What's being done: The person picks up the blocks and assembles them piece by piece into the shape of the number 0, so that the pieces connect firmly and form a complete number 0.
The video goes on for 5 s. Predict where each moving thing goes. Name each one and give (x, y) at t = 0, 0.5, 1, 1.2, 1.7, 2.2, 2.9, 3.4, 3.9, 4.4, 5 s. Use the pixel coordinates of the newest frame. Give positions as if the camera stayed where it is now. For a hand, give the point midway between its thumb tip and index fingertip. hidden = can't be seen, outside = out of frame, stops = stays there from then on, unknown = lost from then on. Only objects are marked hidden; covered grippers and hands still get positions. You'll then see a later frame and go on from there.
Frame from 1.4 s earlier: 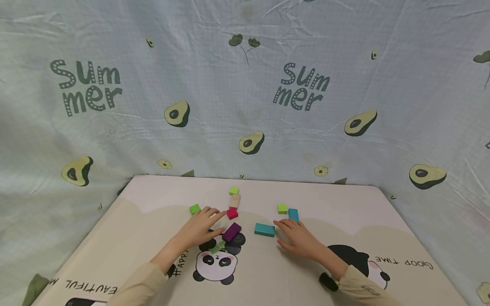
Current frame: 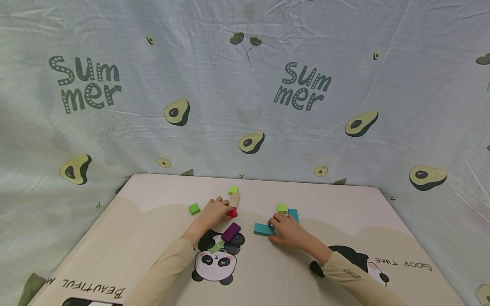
teal rectangular block: (264, 229) (264, 229) (264, 230) (264, 230) (264, 230) (266, 233) (267, 242) (267, 249) (267, 256) (268, 259) (268, 260)
right hand: (266, 233) (266, 233) (265, 233) (265, 233) (265, 233) (267, 235) (268, 244) (268, 251) (268, 256) (268, 260) (267, 260)

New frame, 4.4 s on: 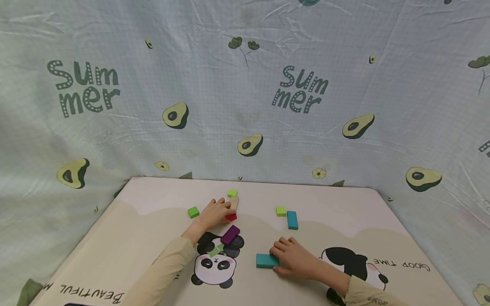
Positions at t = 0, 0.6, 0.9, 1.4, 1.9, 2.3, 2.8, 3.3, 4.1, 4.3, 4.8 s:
red square block: (231, 216) (231, 217) (231, 216) (231, 216) (230, 216) (230, 215) (232, 222) (239, 234) (248, 247) (250, 247) (252, 249)
left hand: (229, 218) (230, 217) (229, 217) (229, 217) (228, 217) (229, 217) (231, 223) (237, 236) (247, 249) stops

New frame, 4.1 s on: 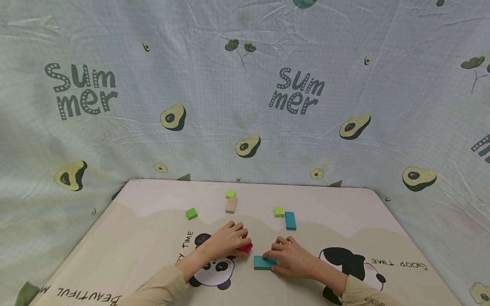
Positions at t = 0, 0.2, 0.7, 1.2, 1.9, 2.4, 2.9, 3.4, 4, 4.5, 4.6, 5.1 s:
teal rectangular block: (265, 263) (265, 262) (265, 262) (265, 263) (266, 263) (266, 263) (264, 259) (264, 253) stops
right hand: (263, 264) (263, 264) (264, 264) (263, 264) (264, 264) (264, 264) (262, 260) (263, 254) stops

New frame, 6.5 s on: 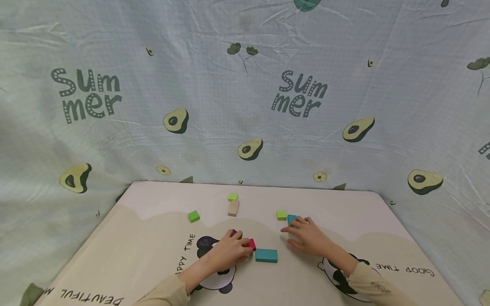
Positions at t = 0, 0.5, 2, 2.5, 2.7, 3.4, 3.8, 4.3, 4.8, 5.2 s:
lime green square block: (282, 215) (282, 215) (281, 215) (282, 217) (281, 219) (284, 230) (283, 240) (283, 245) stops
right hand: (281, 237) (283, 225) (277, 216) (278, 218) (277, 221) (280, 233) (280, 242) (280, 247) stops

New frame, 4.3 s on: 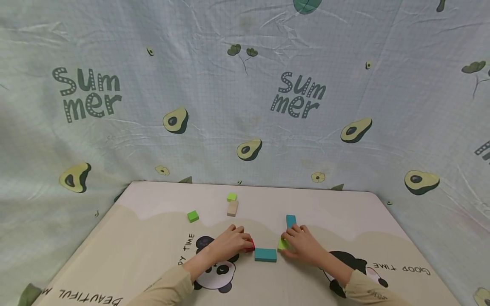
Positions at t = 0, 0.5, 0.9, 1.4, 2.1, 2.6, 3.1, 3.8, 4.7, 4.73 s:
left hand: (247, 250) (247, 249) (247, 250) (247, 250) (247, 249) (246, 249) (246, 249) (234, 241) (228, 240) (228, 240)

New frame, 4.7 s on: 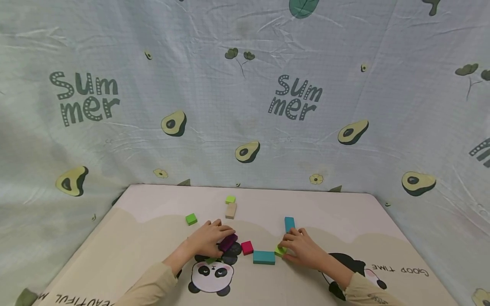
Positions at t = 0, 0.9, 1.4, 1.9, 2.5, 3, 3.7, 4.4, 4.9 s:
purple rectangular block: (227, 242) (227, 240) (233, 233) (240, 230) (244, 230) stops
left hand: (226, 243) (228, 241) (233, 234) (240, 229) (243, 231) stops

